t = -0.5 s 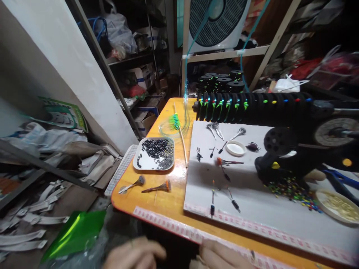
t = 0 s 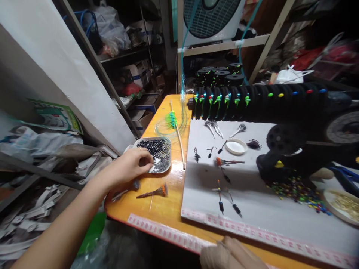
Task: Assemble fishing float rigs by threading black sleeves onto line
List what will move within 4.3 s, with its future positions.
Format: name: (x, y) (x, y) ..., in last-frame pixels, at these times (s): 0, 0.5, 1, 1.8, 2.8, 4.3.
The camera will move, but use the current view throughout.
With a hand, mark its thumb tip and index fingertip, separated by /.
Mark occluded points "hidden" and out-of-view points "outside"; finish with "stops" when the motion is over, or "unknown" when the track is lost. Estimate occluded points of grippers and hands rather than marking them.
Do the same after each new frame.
fishing line rig with black sleeve: (217, 207) (229, 199) (219, 207) (226, 217) (224, 221) (230, 218)
left hand: (151, 163)/(153, 167) (147, 161)/(150, 160) outside outside outside outside

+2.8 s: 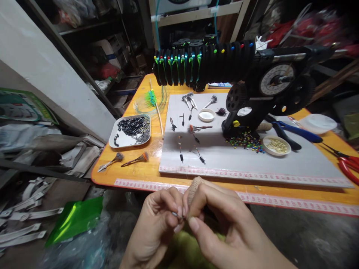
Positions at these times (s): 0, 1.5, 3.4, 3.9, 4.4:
fishing line rig with black sleeve: (182, 158) (186, 156) hidden hidden (191, 154)
left hand: (177, 220)/(174, 217) (186, 221)/(175, 218) unknown
right hand: (191, 217)/(195, 231) (191, 217)/(195, 230) (280, 140)/(275, 143) (291, 140)/(285, 142) (239, 201)/(251, 198)

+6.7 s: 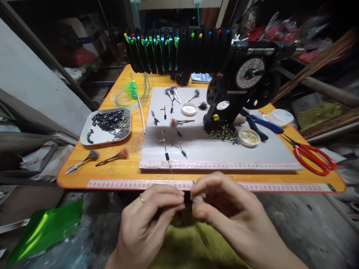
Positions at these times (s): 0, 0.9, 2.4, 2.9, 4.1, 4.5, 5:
fishing line rig with black sleeve: (167, 156) (169, 160) (182, 154) (172, 156) (170, 155) stops
left hand: (174, 202)/(184, 205) (183, 219)/(187, 208) (199, 175)/(210, 153) (182, 176)/(195, 182) (184, 172)/(194, 174) stops
right hand: (190, 207)/(194, 203) (180, 215)/(194, 196) (229, 181)/(227, 182) (215, 174)/(239, 165) (202, 184)/(198, 186) (209, 182)/(215, 200) (214, 178)/(229, 205)

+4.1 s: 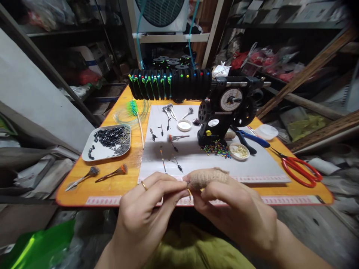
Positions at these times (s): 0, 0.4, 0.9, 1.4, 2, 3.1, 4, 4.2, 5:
fishing line rig with black sleeve: (166, 171) (165, 171) (164, 171) (159, 172) (164, 168) (158, 170) (157, 170) (154, 170) (154, 172)
left hand: (179, 188)/(187, 190) (179, 189)/(188, 188) (179, 189)/(187, 189) (168, 187)/(175, 190) (174, 183)/(183, 189) (165, 184)/(168, 193) (163, 182)/(161, 187) (164, 183)/(162, 186) (163, 197)/(169, 194)
right hand: (196, 199)/(191, 201) (202, 197)/(205, 214) (205, 193)/(216, 218) (202, 186)/(199, 186) (193, 193)/(188, 197) (174, 197)/(169, 201) (172, 186)/(160, 184) (171, 189)/(163, 183) (176, 191)/(176, 195)

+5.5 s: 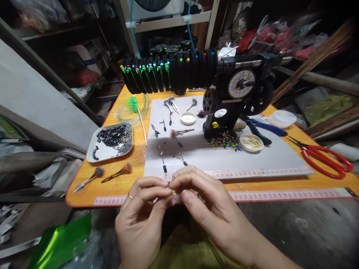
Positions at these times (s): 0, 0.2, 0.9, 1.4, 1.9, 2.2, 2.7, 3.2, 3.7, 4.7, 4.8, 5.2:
fishing line rig with black sleeve: (165, 169) (163, 170) (163, 171) (164, 175) (172, 159) (157, 163) (157, 158) (157, 157) (160, 157) (162, 156) (169, 162) (177, 176)
small gold swivel: (174, 193) (175, 193) (176, 197) (176, 200) hidden hidden hidden hidden hidden hidden hidden hidden
left hand: (166, 193)/(170, 197) (166, 194)/(171, 197) (171, 195)/(175, 201) (175, 197)/(174, 201) (158, 189)/(166, 181) (163, 182)/(162, 177) (151, 174)/(154, 178) (149, 176)/(151, 180) (148, 175)/(152, 178) (145, 178)/(149, 180) (149, 192)/(154, 191) (173, 203)/(185, 192)
right hand: (180, 193)/(170, 194) (180, 194)/(173, 197) (180, 196)/(180, 199) (187, 198)/(173, 203) (180, 186)/(178, 188) (178, 183)/(176, 184) (173, 176)/(170, 182) (173, 175)/(169, 181) (176, 174)/(171, 179) (178, 179)/(171, 181) (180, 184)/(174, 187) (186, 213)/(190, 218)

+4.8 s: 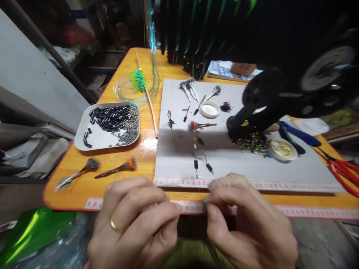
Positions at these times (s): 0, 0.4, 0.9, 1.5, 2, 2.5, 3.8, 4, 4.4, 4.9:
red-handled scissors: (343, 172) (343, 172) (343, 172) (343, 172) (355, 175) (347, 260) outside outside stops
fishing line rig with black sleeve: (196, 164) (214, 189) (206, 188) (201, 190) (213, 186) (216, 189) (207, 191) (203, 191) (203, 196) (212, 179)
left hand: (165, 202)/(178, 208) (207, 227)/(223, 212) (221, 202)/(230, 203) (231, 212)/(230, 220) (237, 211)/(229, 208) (234, 223)/(242, 236) (229, 252)/outside outside (230, 229)/(219, 222) (199, 211)/(206, 201)
right hand: (210, 197)/(208, 204) (250, 264)/(237, 256) outside outside outside outside/(290, 226) outside/(349, 169) (278, 190)/(249, 169) (211, 214)/(205, 211) (212, 178)/(209, 183)

